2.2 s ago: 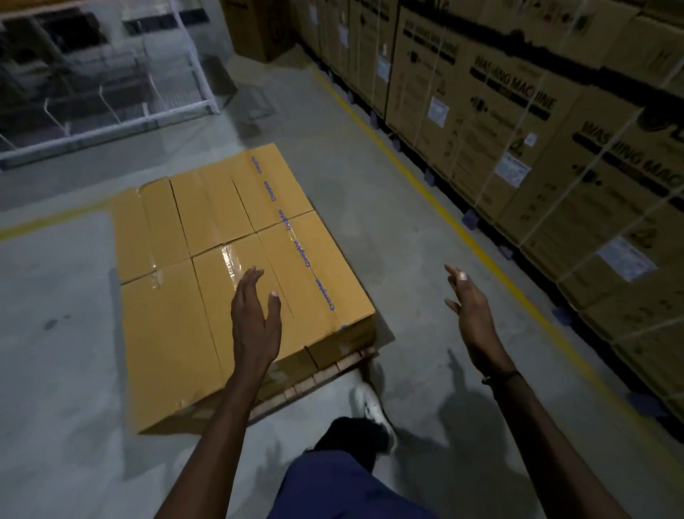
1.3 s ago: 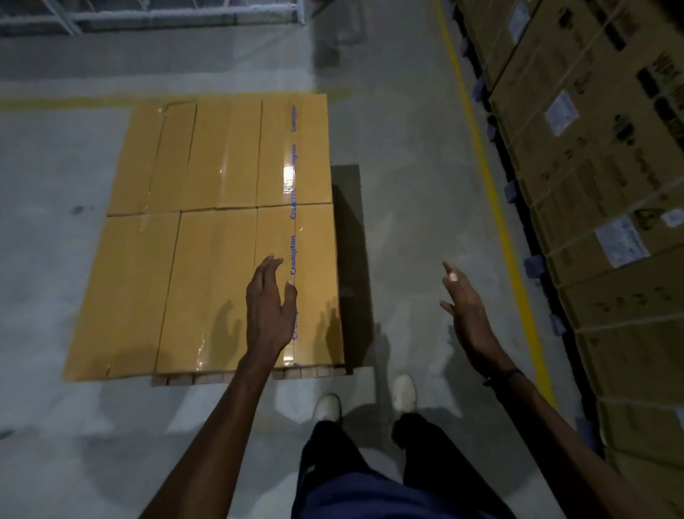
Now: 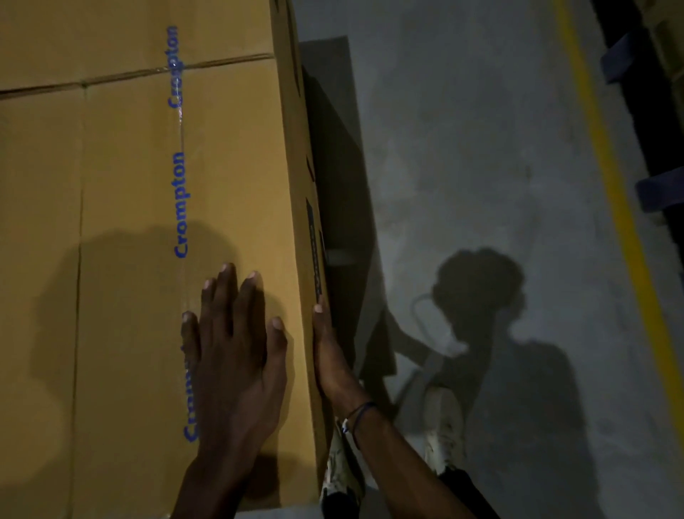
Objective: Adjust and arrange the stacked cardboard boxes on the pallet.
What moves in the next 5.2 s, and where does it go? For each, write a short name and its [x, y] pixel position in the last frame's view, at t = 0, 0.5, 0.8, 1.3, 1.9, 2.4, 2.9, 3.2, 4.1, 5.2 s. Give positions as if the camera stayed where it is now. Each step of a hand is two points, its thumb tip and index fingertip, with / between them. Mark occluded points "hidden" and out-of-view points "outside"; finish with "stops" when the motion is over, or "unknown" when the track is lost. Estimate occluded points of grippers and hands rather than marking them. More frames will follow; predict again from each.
cardboard box with Crompton tape: [190, 284] [185, 285] [185, 285] [187, 289] [196, 287] [195, 265] stops
left hand: [269, 322]/[247, 278] [269, 315]/[243, 266] [269, 314]/[243, 266] [267, 315]/[240, 266] [264, 304]/[242, 263] [224, 90]/[202, 52] [249, 55]/[230, 21] [250, 57]/[230, 21] [253, 61]/[227, 19] outside
right hand: [308, 301]/[314, 291] [315, 288]/[314, 289] [313, 286]/[313, 288] [318, 267]/[321, 277] [311, 245]/[307, 265] [312, 121]/[322, 141] [291, 98]/[279, 118] [286, 90]/[283, 121] [290, 99]/[275, 127] unknown

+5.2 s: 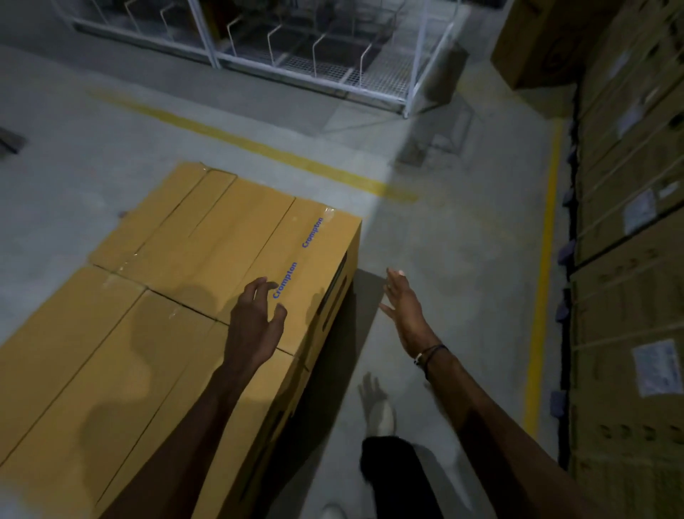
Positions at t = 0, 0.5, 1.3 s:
left hand: [279, 308]/[277, 289] [325, 220]/[317, 209] [290, 184]/[279, 181]
right hand: [398, 272]/[389, 269] [424, 191]/[412, 198] [324, 150]/[321, 158]

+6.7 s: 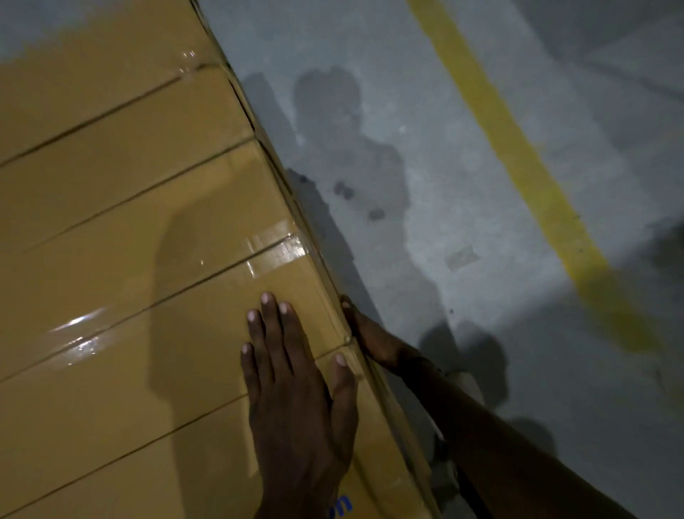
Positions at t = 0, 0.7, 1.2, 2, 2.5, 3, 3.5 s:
cardboard box with clear tape: [139, 316] [102, 330] [93, 344] [93, 337] stops
left hand: [331, 355]/[277, 304] [257, 184]/[204, 149] [262, 211]/[210, 177] [246, 448]/[179, 419] outside outside outside
right hand: [333, 300]/[334, 294] [254, 131]/[248, 159] [270, 192]/[272, 183] [295, 373]/[309, 302] [75, 513]/[47, 452] outside outside

